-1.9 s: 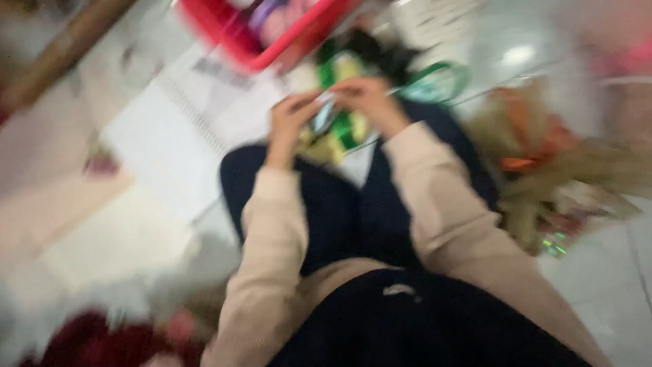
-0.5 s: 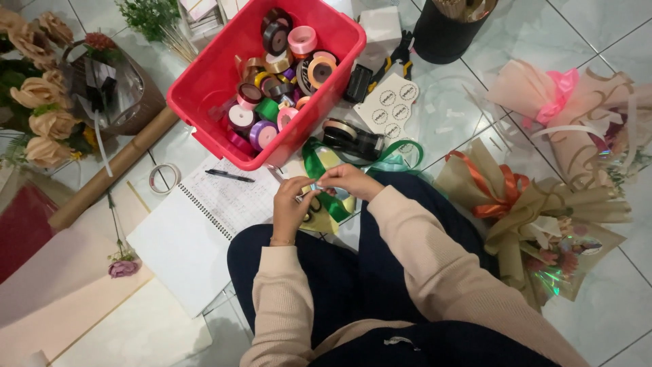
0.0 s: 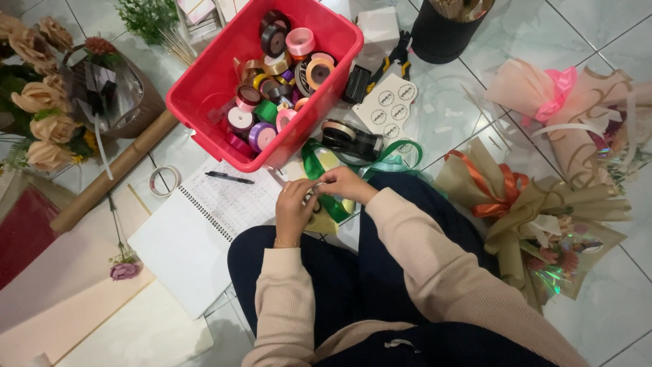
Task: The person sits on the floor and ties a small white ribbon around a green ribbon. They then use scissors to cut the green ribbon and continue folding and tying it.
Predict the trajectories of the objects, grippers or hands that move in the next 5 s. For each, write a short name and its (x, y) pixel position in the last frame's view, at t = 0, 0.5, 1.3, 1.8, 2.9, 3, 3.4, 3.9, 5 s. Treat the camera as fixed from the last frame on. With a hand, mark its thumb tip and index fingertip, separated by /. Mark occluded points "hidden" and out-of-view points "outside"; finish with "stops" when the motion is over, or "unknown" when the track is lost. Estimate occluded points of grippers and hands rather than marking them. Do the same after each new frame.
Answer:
light blue ribbon: (315, 189) (311, 185) (310, 184) (321, 167) (312, 185) (314, 185) (320, 182) (313, 181) (315, 185)
left hand: (318, 195)/(318, 182) (318, 191)/(310, 177) (317, 190)/(309, 174) (303, 185)/(291, 172) (313, 191)/(307, 177) (315, 192)/(312, 181) (315, 194)/(317, 180) (322, 191)/(312, 173) (316, 191)/(315, 182)
right hand: (319, 191)/(317, 187) (314, 184)/(312, 184) (314, 181)/(309, 181) (347, 143)/(349, 157) (316, 183)/(314, 181) (315, 186)/(313, 181) (313, 189)/(316, 180) (314, 180)/(312, 169) (316, 187)/(317, 171)

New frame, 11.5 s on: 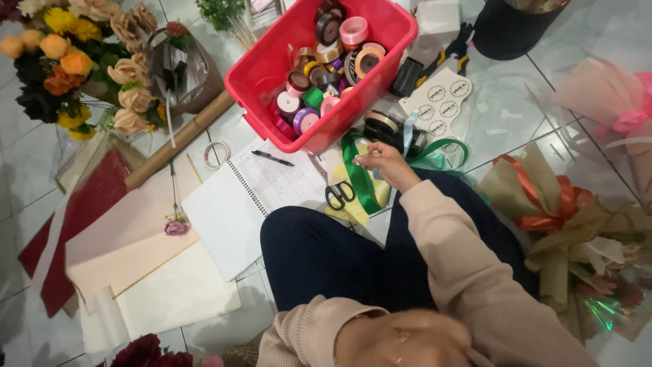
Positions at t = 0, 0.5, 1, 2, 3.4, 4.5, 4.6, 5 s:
light blue ribbon: (359, 161) (359, 156) (361, 160) (354, 164) (352, 169) stops
right hand: (360, 157)/(365, 152) (358, 156)/(369, 147) (360, 157)/(370, 148) (354, 160)/(353, 156) (356, 167)/(362, 155) (351, 168)/(359, 160) (352, 171)/(362, 160) (351, 164)/(356, 158)

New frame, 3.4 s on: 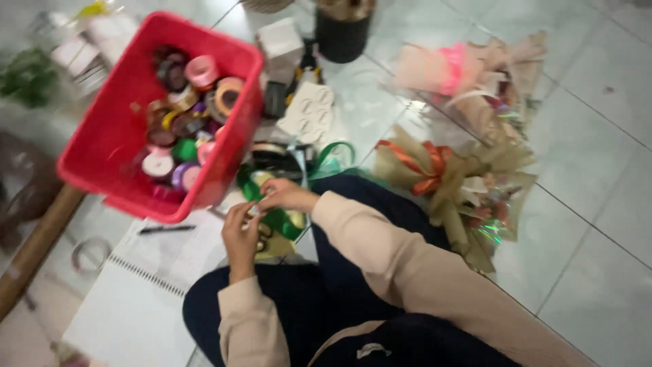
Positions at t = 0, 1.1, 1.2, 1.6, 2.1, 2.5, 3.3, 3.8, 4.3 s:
left hand: (263, 216)/(255, 202) (259, 214)/(252, 204) (261, 215)/(256, 206) (261, 214)/(252, 202) (263, 213)/(254, 203) (265, 214)/(256, 206) (250, 210)/(238, 199) (252, 212)/(244, 199) (255, 212)/(252, 202)

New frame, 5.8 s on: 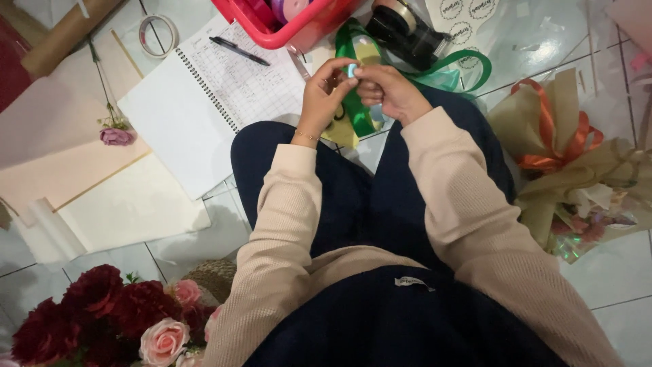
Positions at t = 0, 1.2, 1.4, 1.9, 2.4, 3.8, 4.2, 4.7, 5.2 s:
light blue ribbon: (352, 71) (356, 73) (363, 74) (353, 74) (359, 81) (362, 87) (358, 73) stops
left hand: (354, 84)/(354, 64) (351, 85)/(355, 66) (349, 86)/(356, 66) (360, 83)/(357, 64) (360, 90)/(363, 73) (363, 95)/(368, 81) (360, 83)/(359, 68) stops
right hand: (361, 72)/(366, 80) (356, 79)/(355, 73) (354, 81)/(357, 73) (359, 73)/(357, 72) (359, 82)/(359, 80) (362, 88)/(363, 84) (363, 71)/(362, 75) (362, 69)/(361, 69) (367, 69)/(363, 69)

